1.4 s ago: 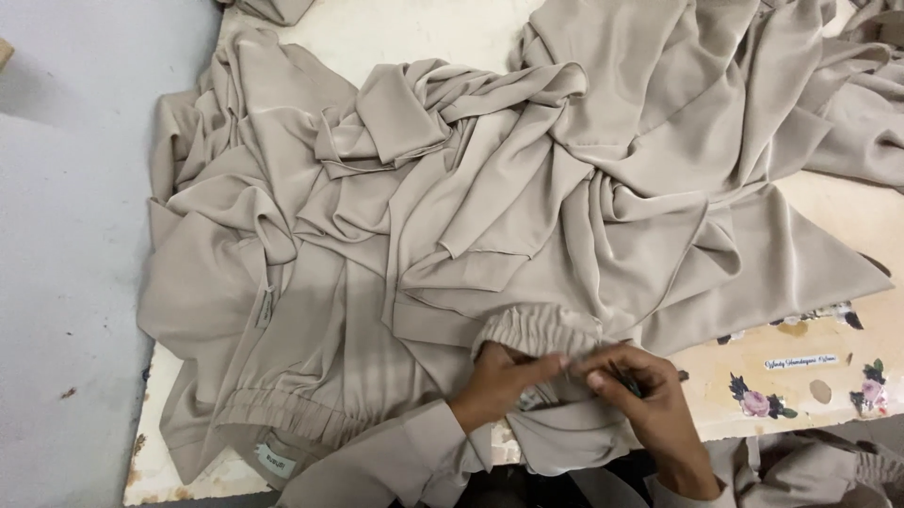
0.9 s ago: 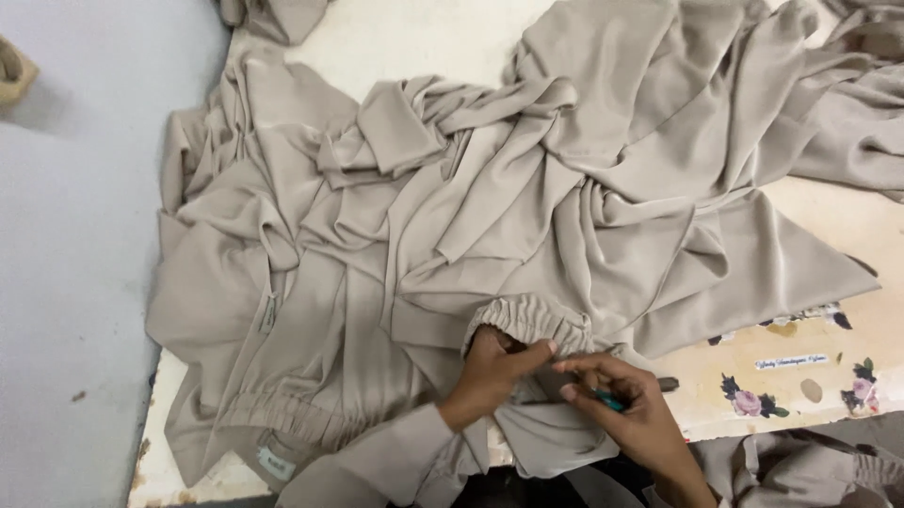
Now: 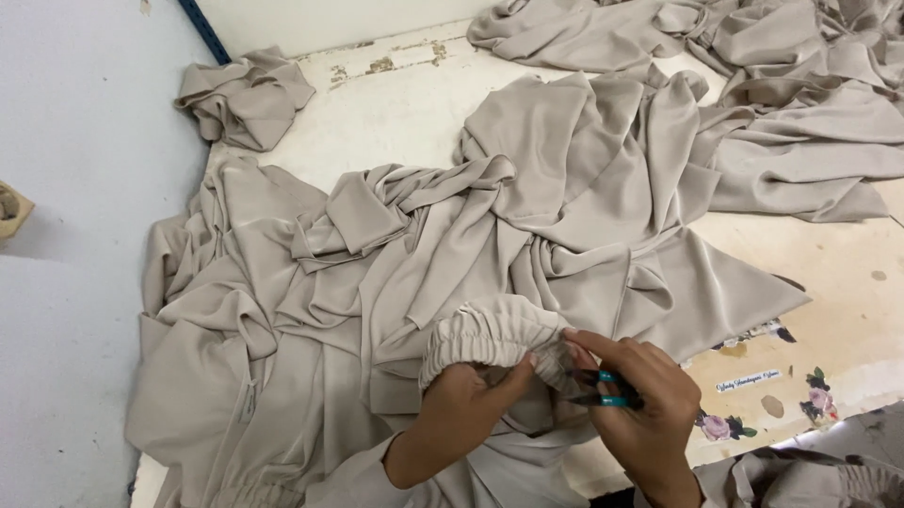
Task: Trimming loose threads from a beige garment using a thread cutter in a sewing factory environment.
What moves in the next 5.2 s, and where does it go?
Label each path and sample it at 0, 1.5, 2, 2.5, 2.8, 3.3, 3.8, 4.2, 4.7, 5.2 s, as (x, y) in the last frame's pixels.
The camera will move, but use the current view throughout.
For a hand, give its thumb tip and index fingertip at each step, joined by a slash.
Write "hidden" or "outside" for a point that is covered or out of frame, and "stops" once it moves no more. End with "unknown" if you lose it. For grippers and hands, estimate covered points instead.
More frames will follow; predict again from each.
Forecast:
teal and black thread cutter: (605, 388) (586, 357) (580, 353) (600, 366) (564, 372) (599, 395) (565, 356) (586, 360) (537, 382) (591, 365)
beige garment with elastic waistband: (508, 336) (497, 326) (497, 323) (500, 325) (494, 329) (488, 309) (481, 316) (482, 319) stops
left hand: (534, 366)/(481, 402) (525, 353)/(469, 377) (526, 354)/(464, 377) (530, 359)/(463, 381) (532, 364)/(492, 382) (514, 338)/(486, 352) (516, 349)/(488, 365) (515, 349)/(502, 364) (524, 363)/(495, 372) (522, 352)/(496, 373)
right hand: (575, 353)/(570, 340) (578, 349)/(590, 343) (575, 347)/(584, 341) (575, 361)/(603, 346) (582, 373)/(558, 334) (575, 390)/(574, 377) (560, 357)/(568, 344) (573, 355)/(583, 345) (531, 391)/(547, 332) (562, 371)/(593, 338)

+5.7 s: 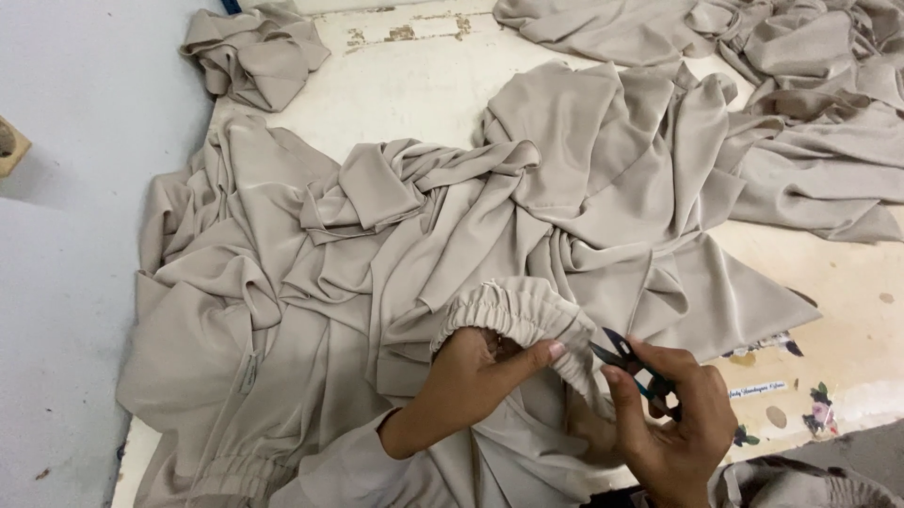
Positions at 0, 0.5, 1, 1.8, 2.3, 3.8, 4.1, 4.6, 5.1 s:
teal and black thread cutter: (633, 367) (609, 372) (642, 359) (621, 354) (618, 350) (607, 395) (648, 435) (607, 362) (630, 381)
beige garment with elastic waistband: (523, 313) (528, 311) (534, 321) (536, 316) (536, 315) (524, 336) (526, 319) stops
left hand: (558, 348)/(561, 341) (557, 343)/(555, 361) (565, 355)/(563, 359) (567, 346)/(558, 362) (566, 347)/(569, 345) (563, 372)/(566, 374) (550, 355)/(537, 377) (551, 356)/(543, 370) (555, 352)/(550, 371)
right hand: (610, 364)/(636, 347) (606, 389)/(620, 358) (597, 352)/(621, 334) (601, 346)/(623, 338) (609, 345)/(620, 336) (598, 377)/(587, 358) (608, 421)/(620, 421) (598, 359)/(605, 349) (594, 380)/(604, 351)

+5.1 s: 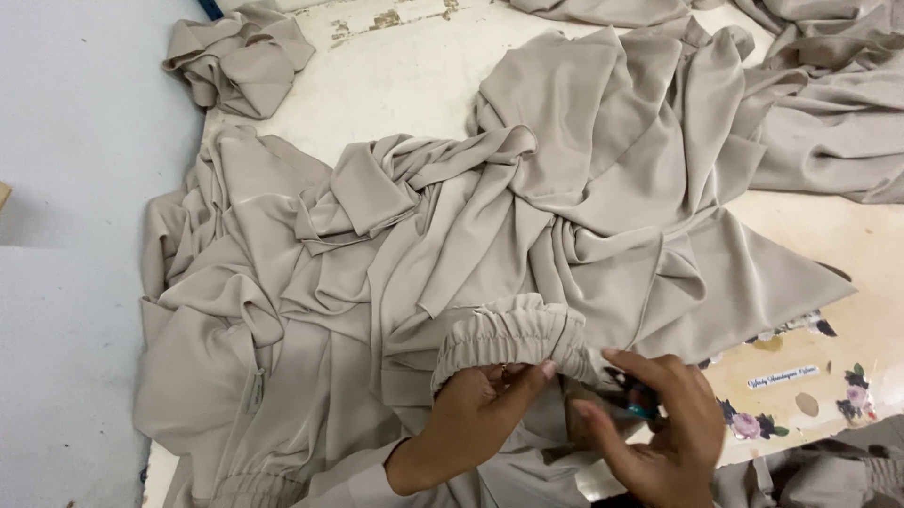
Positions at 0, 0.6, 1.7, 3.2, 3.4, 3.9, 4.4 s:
teal and black thread cutter: (633, 397) (612, 395) (601, 391) (582, 397) (585, 397) (592, 440) (624, 451)
left hand: (551, 367)/(548, 386) (551, 382)/(561, 385) (551, 384)/(550, 405) (548, 376)/(549, 404) (547, 376)/(562, 391) (540, 371)/(538, 399) (541, 368)/(560, 385)
right hand: (594, 396)/(603, 364) (604, 398)/(613, 381) (594, 382)/(608, 375) (602, 395)/(600, 384) (602, 394)/(602, 387) (585, 409)/(590, 369) (578, 409)/(612, 382)

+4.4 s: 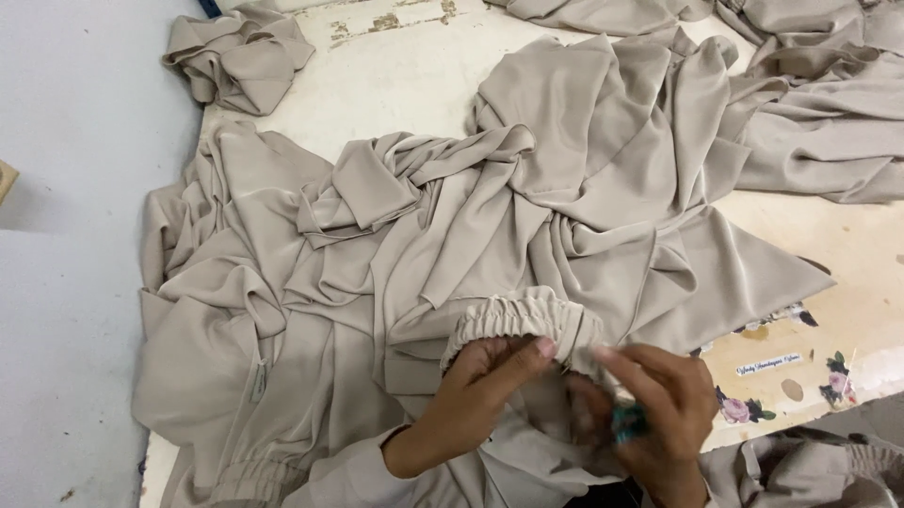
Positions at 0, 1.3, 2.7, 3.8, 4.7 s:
teal and black thread cutter: (626, 422) (639, 348) (658, 400) (575, 360) hidden
beige garment with elastic waistband: (537, 322) (564, 372) (532, 361) (533, 361) (531, 371)
left hand: (549, 342)/(567, 358) (566, 354)/(562, 342) (534, 319)/(519, 316) (533, 321)/(519, 314) (529, 325)/(511, 302)
right hand: (580, 386)/(614, 357) (610, 361)/(611, 322) (618, 442)/(625, 368) (579, 365)/(591, 354) (628, 459)/(614, 435)

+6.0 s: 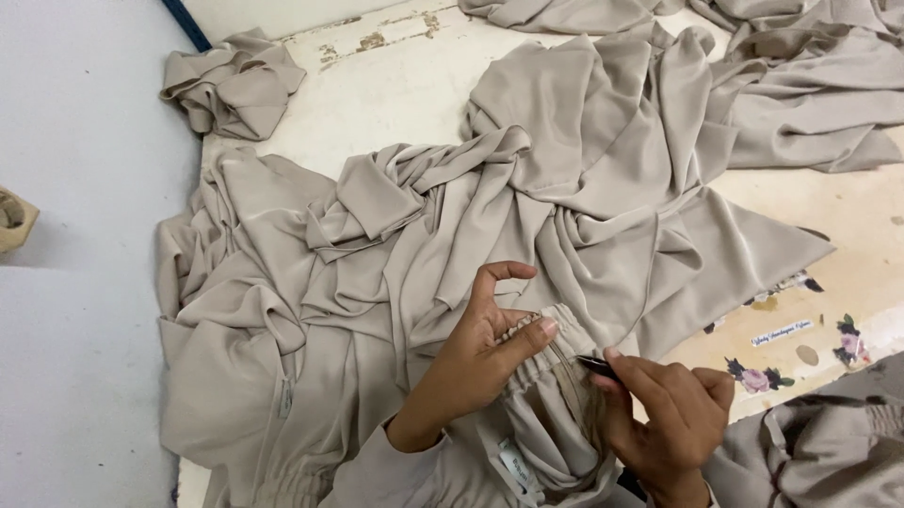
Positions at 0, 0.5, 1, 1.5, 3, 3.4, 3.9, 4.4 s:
teal and black thread cutter: (599, 367) (586, 411) (619, 430) (650, 419) (718, 363) (748, 349) (641, 337) (684, 397)
beige garment with elastic waistband: (548, 367) (542, 377) (531, 348) (564, 377) (595, 342) (595, 338) (592, 331) (604, 337)
left hand: (552, 323)/(542, 283) (546, 327)/(536, 282) (525, 294)/(517, 253) (549, 317)/(550, 257) (595, 355)/(584, 306) (582, 355)/(574, 302) (600, 340)/(581, 320) (594, 360)/(587, 367)
right hand: (601, 368)/(609, 354) (596, 378)/(578, 366) (587, 391)/(589, 398) (588, 394)/(583, 384) (661, 357)/(683, 323) (701, 338)/(686, 326) (645, 335)/(648, 323) (618, 364)/(627, 352)

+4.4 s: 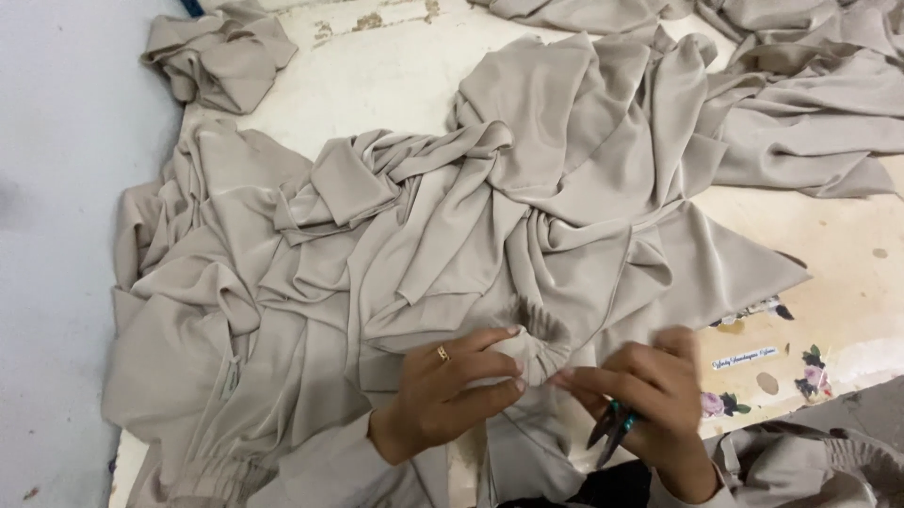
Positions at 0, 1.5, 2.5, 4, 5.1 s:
teal and black thread cutter: (614, 426) (730, 315) (879, 310) (636, 378) (796, 256)
beige garment with elastic waistband: (540, 356) (597, 359) (679, 381) (579, 347) (563, 318)
left hand: (521, 381)/(513, 387) (536, 342)/(556, 344) (585, 424)/(581, 400) (554, 314)/(579, 293) (459, 278)/(493, 267)
right hand: (555, 384)/(564, 373) (679, 292)/(673, 309) (877, 238)/(853, 250) (589, 375)/(600, 334) (705, 240)/(726, 240)

